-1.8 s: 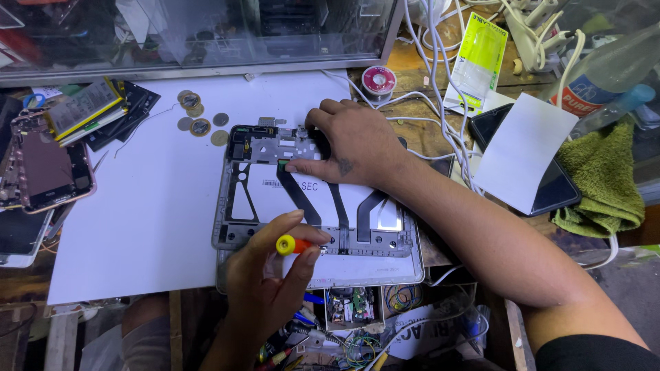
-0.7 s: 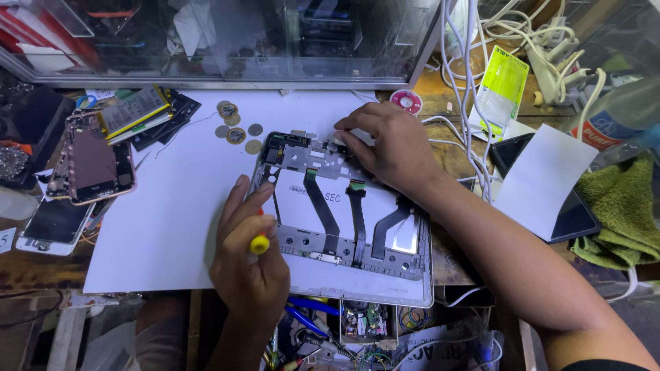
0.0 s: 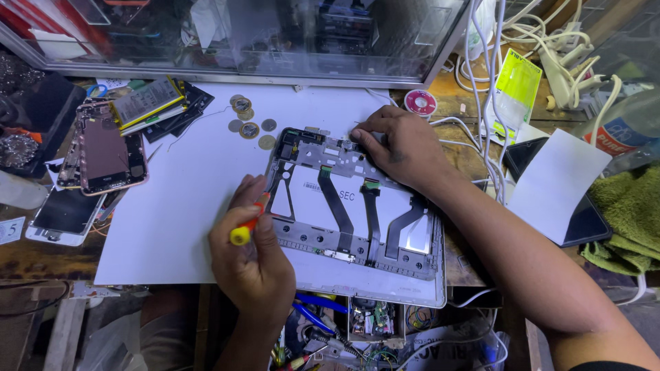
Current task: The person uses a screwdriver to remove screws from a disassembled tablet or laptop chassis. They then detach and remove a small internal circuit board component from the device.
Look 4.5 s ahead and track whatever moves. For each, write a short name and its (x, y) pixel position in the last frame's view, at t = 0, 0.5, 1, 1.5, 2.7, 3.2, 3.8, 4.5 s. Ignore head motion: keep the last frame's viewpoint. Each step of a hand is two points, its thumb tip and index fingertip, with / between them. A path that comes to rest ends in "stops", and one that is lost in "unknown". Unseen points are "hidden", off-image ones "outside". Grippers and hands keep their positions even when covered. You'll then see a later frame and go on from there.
orange screwdriver with yellow cap: (251, 221) (211, 210) (206, 213) (203, 219) (325, 176) (330, 186) (327, 133) (331, 140)
open tablet chassis with ribbon cables: (353, 204) (346, 202) (348, 207) (348, 210) (354, 216) stops
left hand: (266, 215)/(254, 207) (212, 212)/(200, 203) (202, 214)/(194, 205) (201, 223)/(189, 218) (325, 184)/(315, 179) (319, 194)/(313, 186) (330, 139)/(320, 130) (332, 145)/(330, 136)
right hand: (355, 136)/(359, 133) (342, 158)/(364, 145) (338, 178)/(358, 145) (339, 173)/(353, 148) (379, 108)/(399, 128) (397, 88)/(405, 110) (391, 98)/(407, 116) (383, 112)/(401, 131)

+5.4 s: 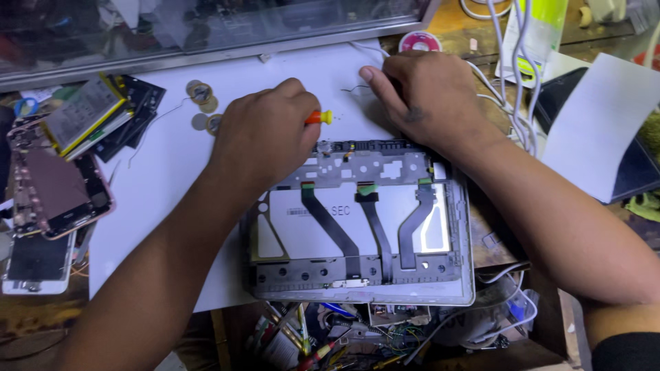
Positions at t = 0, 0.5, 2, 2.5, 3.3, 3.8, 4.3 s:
orange screwdriver with yellow cap: (317, 117) (338, 189) (342, 277) (307, 124) (284, 87) (255, 81) (261, 86)
left hand: (315, 126)/(310, 120) (328, 244)/(333, 198) (338, 307)/(343, 274) (329, 148)/(338, 151) (304, 98)/(311, 107) (271, 58)/(285, 76) (253, 39)/(291, 85)
right hand: (365, 74)/(395, 92) (363, 76)/(392, 92) (333, 150)/(372, 141) (333, 152)/(368, 140) (334, 153)/(366, 138) (334, 153)/(366, 139) (336, 147)/(369, 138)

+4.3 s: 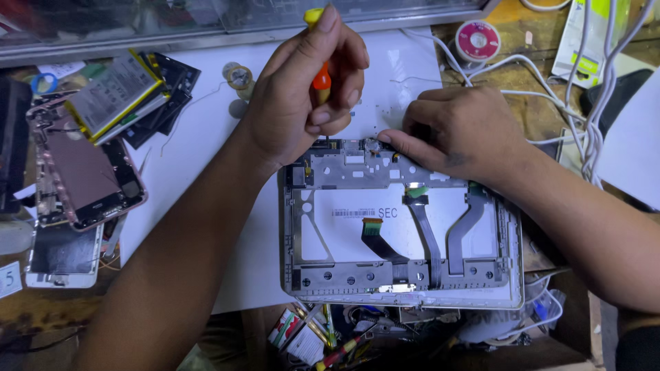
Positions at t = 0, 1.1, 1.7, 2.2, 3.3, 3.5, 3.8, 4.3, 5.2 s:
orange screwdriver with yellow cap: (321, 74) (335, 97) (336, 97) (263, 59) (282, 59) (332, 56) (384, 112) (389, 115) (390, 116)
left hand: (319, 16)/(355, 74) (329, 20)/(370, 86) (328, 20)/(371, 84) outside/(296, 27) outside/(299, 12) (369, 55)/(353, 64) (399, 118)/(386, 117) (395, 125)/(392, 120) (405, 128)/(387, 123)
right hand: (385, 142)/(419, 133) (380, 135)/(412, 127) (382, 134)/(417, 126) (392, 129)/(418, 124) (410, 140)/(432, 131) (449, 234)/(458, 213) (450, 305)/(441, 269) (448, 315)/(428, 282) (438, 306)/(428, 280)

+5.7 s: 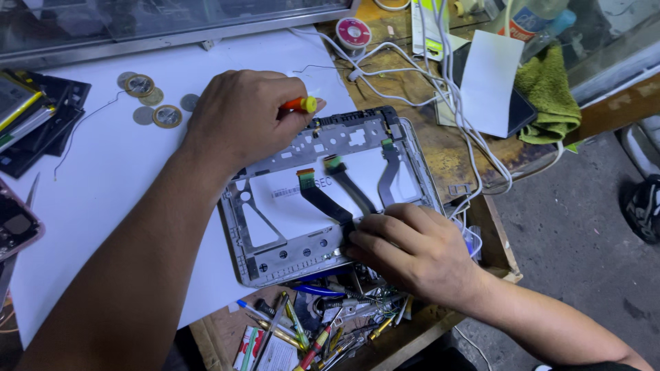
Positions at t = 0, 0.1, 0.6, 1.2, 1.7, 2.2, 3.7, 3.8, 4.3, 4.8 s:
orange screwdriver with yellow cap: (299, 105) (301, 108) (302, 112) (306, 112) (298, 108) (253, 43) (140, 121) (136, 121) (135, 115) (170, 128)
open tablet chassis with ribbon cables: (327, 192) (330, 194) (328, 194) (332, 196) (325, 193) (313, 195) (311, 168) (311, 168) (320, 186) (320, 188)
left hand: (307, 115)/(296, 110) (306, 117)/(295, 112) (306, 120)/(296, 114) (309, 120)/(296, 116) (299, 115)/(289, 109) (266, 45)/(257, 33) (179, 109)/(173, 110) (180, 103)/(171, 106) (186, 104)/(172, 121) (208, 121)/(192, 141)
right hand: (356, 253)/(356, 233) (344, 270)/(338, 238) (320, 269)/(316, 239) (322, 269)/(325, 230) (320, 271)/(317, 240) (304, 276)/(278, 248) (299, 97)/(312, 96) (298, 98)/(308, 96) (298, 154)/(305, 124) (302, 160)/(305, 125)

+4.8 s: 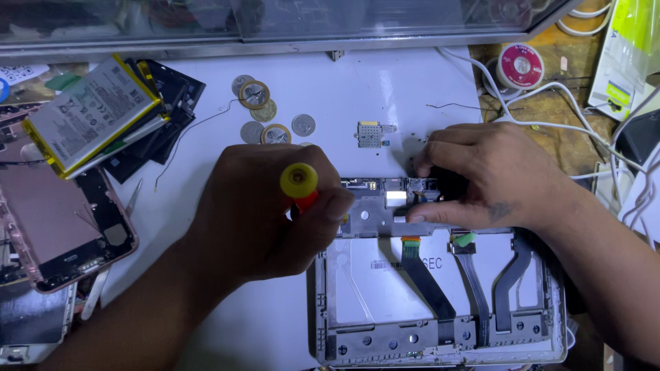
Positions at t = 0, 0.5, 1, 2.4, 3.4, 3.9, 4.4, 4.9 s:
orange screwdriver with yellow cap: (303, 192) (307, 193) (304, 177) (358, 243) (455, 289) (474, 318) (449, 318) (438, 327)
open tablet chassis with ribbon cables: (433, 268) (434, 269) (432, 266) (424, 262) (399, 257) (385, 247) (380, 244) (387, 248)
left hand: (348, 197)/(321, 209) (350, 198)/(319, 210) (352, 185)/(326, 195) (392, 292)/(370, 243) (459, 315)/(473, 267) (483, 343)/(488, 300) (463, 344)/(445, 308) (434, 340)/(459, 308)
right hand: (418, 223)/(430, 175) (415, 193)/(429, 176) (402, 268)/(368, 194) (411, 262)/(361, 199) (398, 264)/(359, 191) (406, 256)/(359, 196) (402, 259)/(357, 194) (411, 208)/(386, 167)

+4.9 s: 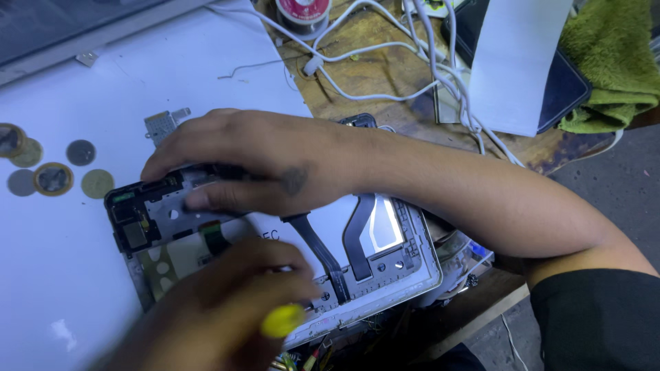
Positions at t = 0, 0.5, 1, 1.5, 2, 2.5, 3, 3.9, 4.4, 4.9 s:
orange screwdriver with yellow cap: (286, 317) (276, 297) (265, 275) (254, 253) (203, 188) (197, 190) (168, 184) (14, 193) (23, 188) outside
open tablet chassis with ribbon cables: (266, 239) (274, 243) (274, 243) (274, 243) (288, 238) (283, 241) (270, 248) (274, 261) stops
left hand: (291, 330)/(300, 290) (311, 329)/(322, 290) (337, 355)/(342, 328) (265, 221)/(262, 197) (256, 213)/(213, 158) (253, 229)/(202, 154) (234, 232)/(181, 172) (38, 133)/(56, 155) (123, 134)/outside (25, 155)/outside
right hand: (200, 209)/(155, 174) (192, 97)/(164, 134) (202, 100)/(164, 136) outside/(179, 22) outside outside outside outside outside (250, 102)/(238, 106)

